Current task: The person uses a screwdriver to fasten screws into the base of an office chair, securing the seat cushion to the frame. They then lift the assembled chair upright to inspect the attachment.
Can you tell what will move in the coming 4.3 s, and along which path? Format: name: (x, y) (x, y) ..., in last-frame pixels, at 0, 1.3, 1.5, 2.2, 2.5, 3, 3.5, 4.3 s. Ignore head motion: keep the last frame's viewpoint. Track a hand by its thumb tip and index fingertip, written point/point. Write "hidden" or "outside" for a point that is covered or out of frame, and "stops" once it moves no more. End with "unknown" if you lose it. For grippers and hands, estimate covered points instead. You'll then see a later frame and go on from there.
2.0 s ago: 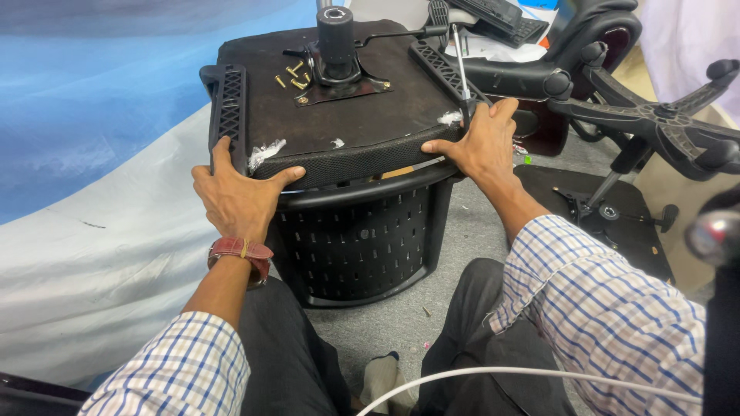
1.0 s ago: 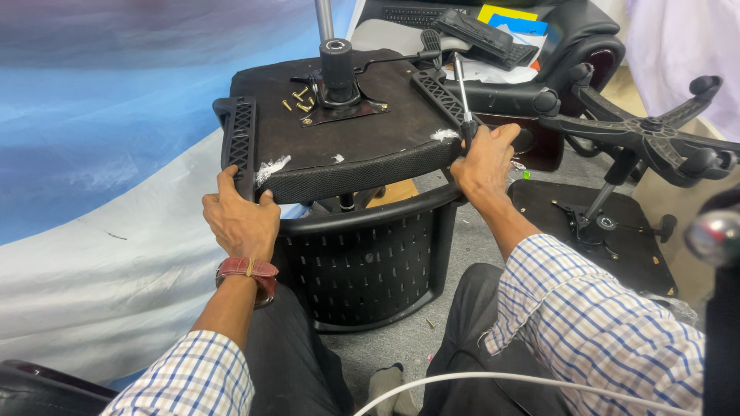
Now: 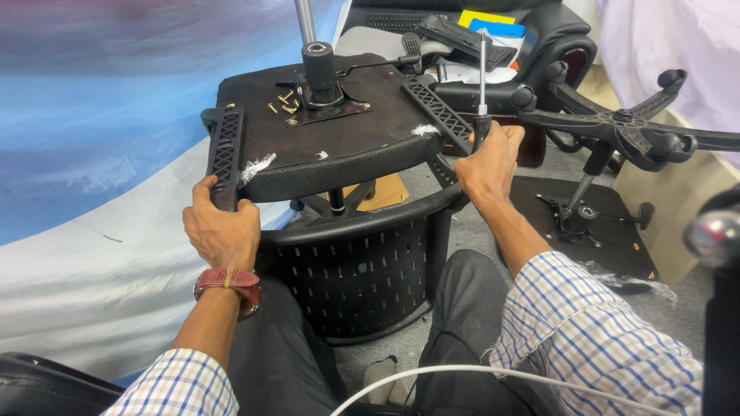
black perforated chair backrest with armrests: (356, 257) (348, 244) (347, 242) (346, 238) (347, 245) (359, 258) (371, 268) (401, 272)
black-handled screwdriver: (482, 102) (472, 100) (465, 103) (464, 105) (487, 104) (508, 111) (525, 96) (509, 76)
left hand: (243, 208)/(209, 179) (247, 180)/(208, 164) (247, 182)/(209, 163) (240, 189)/(229, 187) (241, 203)/(229, 196) (250, 225)/(239, 217) (253, 239)/(239, 229) (458, 249)/(421, 200)
right hand: (469, 162)/(476, 140) (458, 157)/(468, 139) (452, 161)/(462, 140) (447, 158)/(457, 144) (457, 162)/(471, 149) (472, 172)/(489, 156) (484, 168)/(505, 151) (470, 163)/(499, 133)

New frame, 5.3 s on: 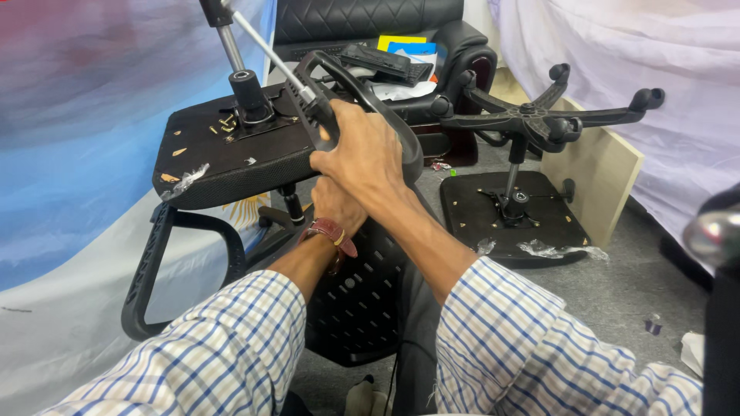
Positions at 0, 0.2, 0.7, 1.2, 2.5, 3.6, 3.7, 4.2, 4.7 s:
black perforated chair backrest with armrests: (347, 272) (344, 268) (345, 266) (339, 251) (383, 164) (298, 137) (292, 136) (277, 118) (255, 93)
black-handled screwdriver: (295, 83) (354, 71) (403, 172) (394, 162) (314, 103) (211, 93) (201, 98) (119, 86) (58, 66)
left hand: (377, 178)/(359, 167) (370, 186)/(337, 158) (361, 185)/(335, 176) (346, 188)/(327, 170) (299, 207)/(297, 206) (274, 211)/(264, 197) (273, 210)/(260, 198) (230, 180)/(227, 170) (208, 155)/(206, 150)
right hand: (314, 156)/(330, 131) (325, 124)/(358, 131) (382, 149)/(367, 169) (364, 138)/(357, 146) (271, 129)/(297, 134) (181, 129)/(217, 133) (171, 132)/(205, 135) (99, 131)/(142, 129) (50, 118)/(77, 101)

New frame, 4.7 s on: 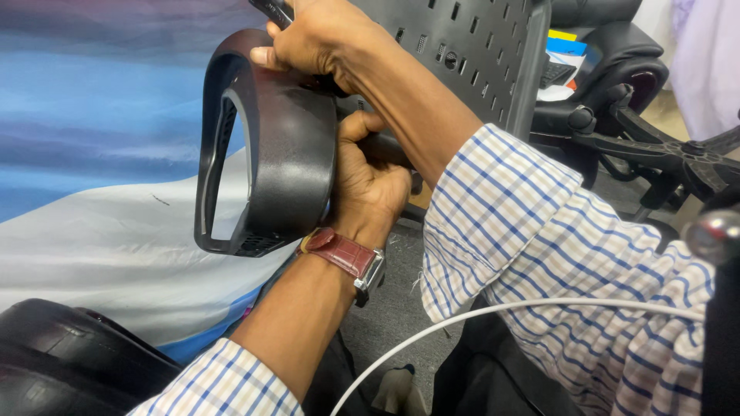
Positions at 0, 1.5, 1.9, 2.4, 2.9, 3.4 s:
black perforated chair backrest with armrests: (434, 64) (437, 85) (454, 99) (471, 122) (442, 153) (418, 164)
black-handled screwdriver: (273, 9) (245, 37) (297, 54) (396, 115) (411, 178) (406, 199)
left hand: (375, 117)/(369, 111) (378, 160)/(378, 152) (387, 163)/(392, 154) (411, 199)/(409, 188) (382, 220)/(380, 215) (366, 227)/(377, 232)
right hand: (256, 56)/(274, 44) (270, 96)/(290, 101) (300, 115)/(314, 120) (375, 150)/(395, 150) (396, 197)/(408, 199) (394, 211)/(391, 216)

